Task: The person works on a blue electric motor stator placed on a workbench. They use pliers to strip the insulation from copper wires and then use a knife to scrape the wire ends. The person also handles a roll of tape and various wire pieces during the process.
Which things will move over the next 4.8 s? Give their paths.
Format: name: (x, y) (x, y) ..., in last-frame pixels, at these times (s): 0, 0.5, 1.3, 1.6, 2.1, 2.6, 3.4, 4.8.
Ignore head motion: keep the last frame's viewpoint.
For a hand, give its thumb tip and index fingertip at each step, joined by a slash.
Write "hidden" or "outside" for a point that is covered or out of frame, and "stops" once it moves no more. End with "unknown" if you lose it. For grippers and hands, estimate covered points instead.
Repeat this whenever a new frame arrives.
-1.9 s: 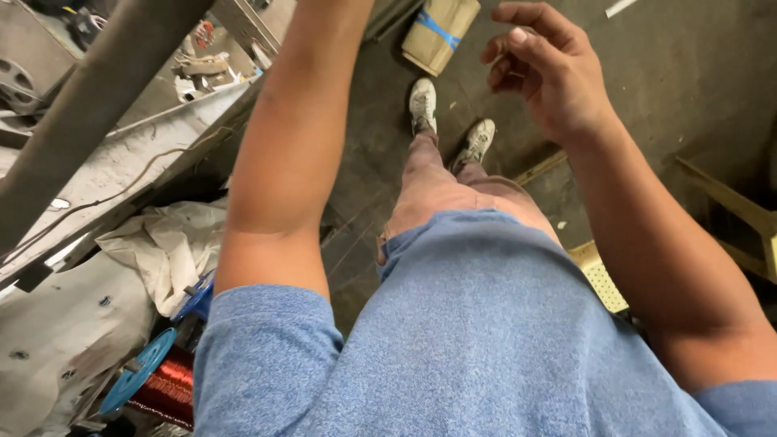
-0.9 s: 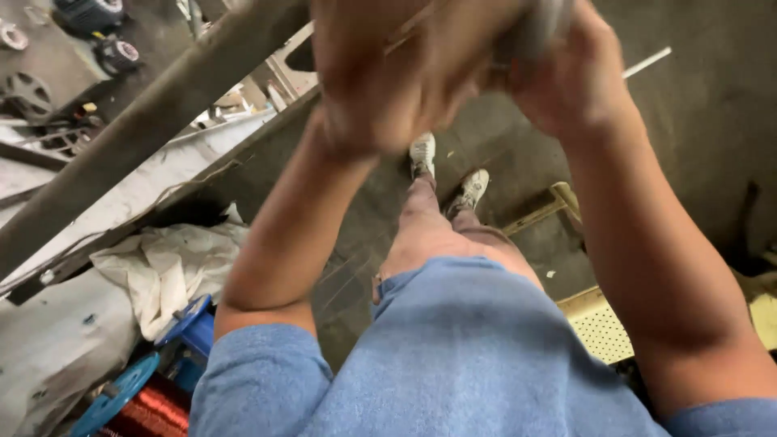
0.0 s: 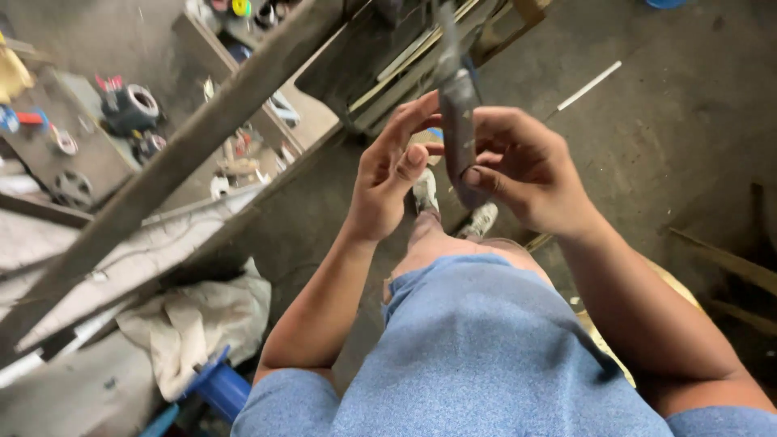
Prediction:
wooden-handled knife: (458, 121) (620, 350) outside outside outside outside outside outside
left hand: (422, 149)/(441, 98) (617, 354)/(607, 295) outside outside outside outside outside outside
right hand: (466, 173)/(459, 129) (648, 385)/(613, 343) outside outside outside outside outside outside

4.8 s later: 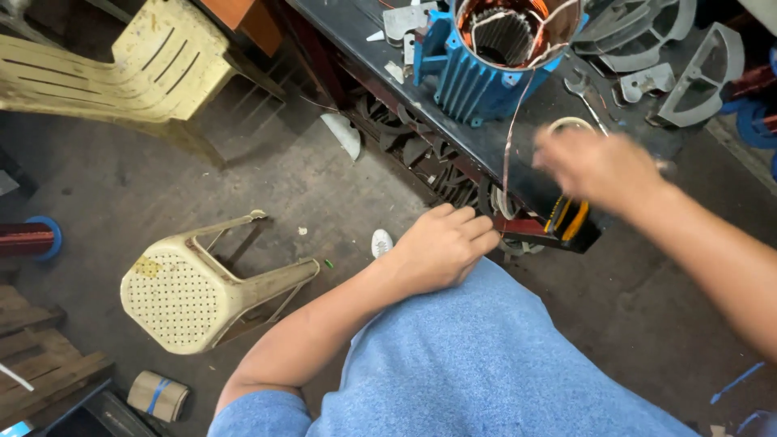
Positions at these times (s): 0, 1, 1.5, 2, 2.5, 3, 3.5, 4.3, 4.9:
wooden-handled knife: (607, 158) (615, 160) (539, 219) (595, 140) (555, 177) (580, 218) (588, 225) (602, 129) (557, 164)
copper lead wire: (507, 146) (501, 154) (505, 140) (514, 145) (496, 134) (547, 102) (547, 102) (547, 102) (523, 126)
left hand: (481, 247)/(485, 244) (461, 239)/(467, 242) (460, 236)/(462, 236) (465, 244)/(467, 243) (462, 243)/(465, 241) (471, 223)/(491, 216) (526, 192)/(556, 182) (435, 214)/(448, 210) (501, 208)/(512, 200)
right hand: (544, 157)/(546, 138) (552, 176)/(557, 163) (516, 223)/(504, 205) (542, 159)/(534, 138) (519, 166)/(523, 154) (579, 202)/(568, 187) (589, 213)/(576, 200) (605, 142)/(594, 99) (567, 174)/(555, 155)

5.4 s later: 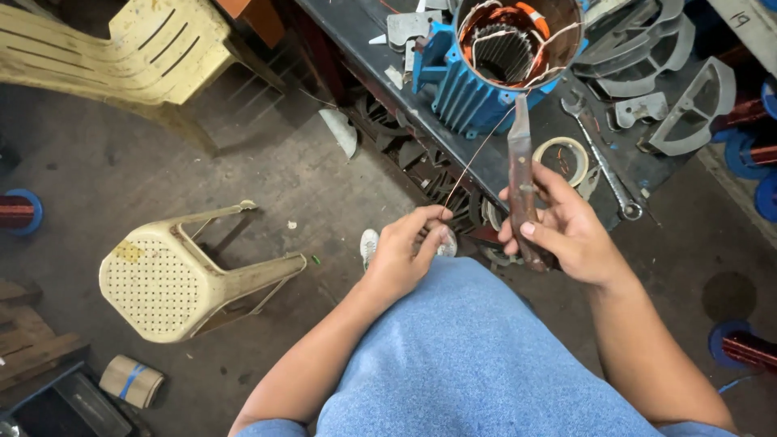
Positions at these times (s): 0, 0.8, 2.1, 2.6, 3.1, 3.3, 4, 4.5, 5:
wooden-handled knife: (522, 182) (586, 142) (536, 233) (534, 232) (542, 199) (525, 246) (537, 230) (524, 251) (517, 250)
copper lead wire: (477, 154) (508, 162) (496, 153) (491, 155) (491, 154) (496, 158) (487, 154) (489, 157) (505, 145)
left hand: (447, 230)/(453, 215) (486, 248)/(471, 250) (456, 236)/(454, 242) (444, 246)/(450, 242) (440, 245)/(450, 238) (439, 244)/(446, 240) (439, 247)/(446, 242) (437, 256)/(437, 249) (451, 228)/(455, 201)
right hand: (525, 229)/(523, 165) (608, 164)/(578, 131) (575, 254)/(528, 217) (551, 256)/(522, 224) (562, 231)/(523, 194) (562, 266)/(513, 229) (558, 245)/(519, 205) (531, 271)/(508, 238) (535, 284)/(529, 235)

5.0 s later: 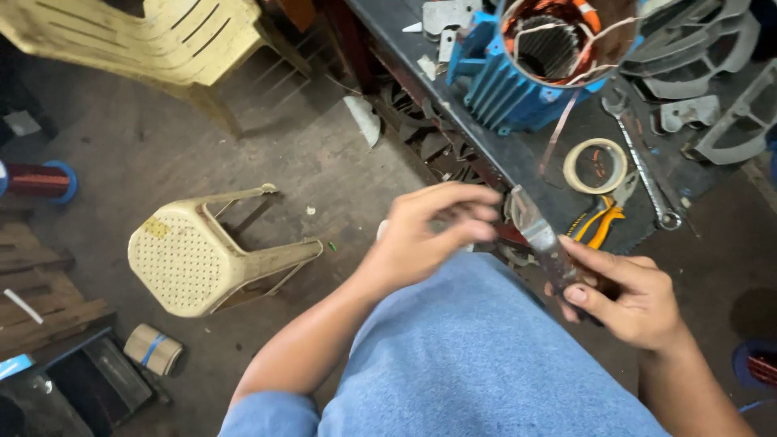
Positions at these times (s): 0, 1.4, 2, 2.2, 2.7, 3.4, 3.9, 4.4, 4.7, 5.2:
wooden-handled knife: (552, 255) (511, 278) (505, 280) (508, 285) (533, 272) (534, 278) (536, 286) (526, 308) (522, 310) (515, 314)
left hand: (489, 229)/(494, 201) (486, 236)/(496, 224) (474, 237)/(482, 227) (468, 239)/(481, 230) (492, 235)/(500, 219) (486, 212)/(475, 222) (486, 220)/(481, 227) (485, 282)/(486, 258) (476, 286)/(471, 260) (469, 285)/(461, 258)
right hand: (569, 291)/(567, 241) (530, 320)/(523, 261) (528, 323)/(516, 263) (544, 320)/(518, 265) (553, 291)/(508, 270) (548, 286)/(505, 276) (554, 295)/(508, 282) (562, 319)/(500, 307) (556, 321)/(500, 311) (552, 327)/(506, 298)

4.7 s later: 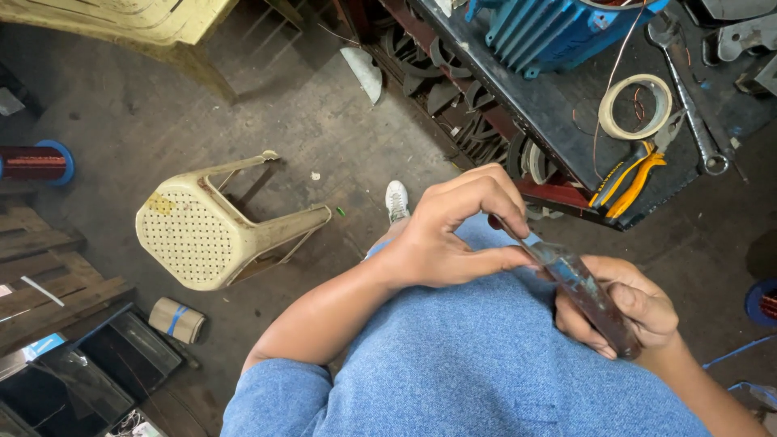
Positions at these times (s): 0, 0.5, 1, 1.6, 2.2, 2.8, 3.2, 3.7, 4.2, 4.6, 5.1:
wooden-handled knife: (578, 284) (569, 288) (544, 259) (523, 249) (520, 248) (520, 252) (536, 253) (735, 155) (723, 34) (700, 40) (704, 39)
copper lead wire: (607, 85) (607, 85) (607, 85) (607, 85) (607, 85) (607, 85) (607, 85) (627, 86) (628, 95) (630, 113) (636, 113)
left hand: (531, 263)/(522, 233) (520, 261)/(509, 230) (504, 222)/(518, 184) (500, 243)/(494, 188) (497, 233)/(486, 183) (494, 241)/(481, 187) (518, 244)/(522, 182) (638, 193)/(616, 147) (585, 226)/(611, 176) (597, 221)/(600, 215) (602, 224)/(607, 215)
right hand: (613, 292)/(543, 281) (607, 297)/(550, 268) (565, 300)/(554, 242) (548, 295)/(538, 231) (542, 296)/(546, 229) (545, 300)/(538, 238) (557, 297)/(551, 236) (710, 180)/(749, 150) (704, 43)/(704, 18) (675, 57)/(652, 15) (671, 58)/(663, 5)

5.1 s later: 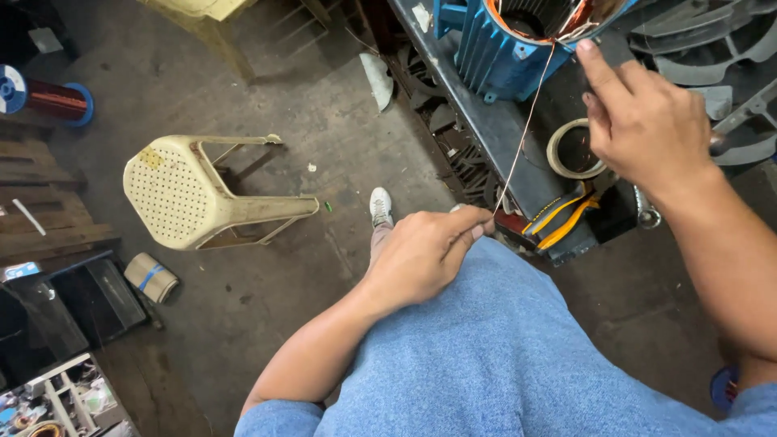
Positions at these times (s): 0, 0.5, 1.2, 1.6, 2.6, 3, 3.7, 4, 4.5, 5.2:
wooden-handled knife: (619, 85) (601, 99) (594, 124) (572, 158) (550, 186) (574, 193) (599, 174) (604, 177) (620, 184) (663, 154)
copper lead wire: (524, 131) (520, 133) (507, 128) (499, 122) (503, 124) (574, 104) (503, 96) (507, 115) (485, 71) hidden
left hand: (477, 227)/(493, 223) (478, 226)/(493, 219) (459, 225)/(477, 219) (455, 219)/(469, 213) (430, 228)/(446, 212) (461, 143)/(506, 143) (457, 193)/(460, 190) (451, 210)/(467, 211) (375, 147)/(394, 106) (508, 119)/(521, 127)
right hand: (594, 99)/(584, 47) (579, 112)/(570, 62) (562, 150)/(538, 110) (540, 176)/(518, 136) (543, 195)/(543, 149) (568, 197)/(572, 144) (599, 175)/(601, 118) (617, 168)/(606, 116) (637, 192)/(635, 129) (696, 160)/(708, 92)

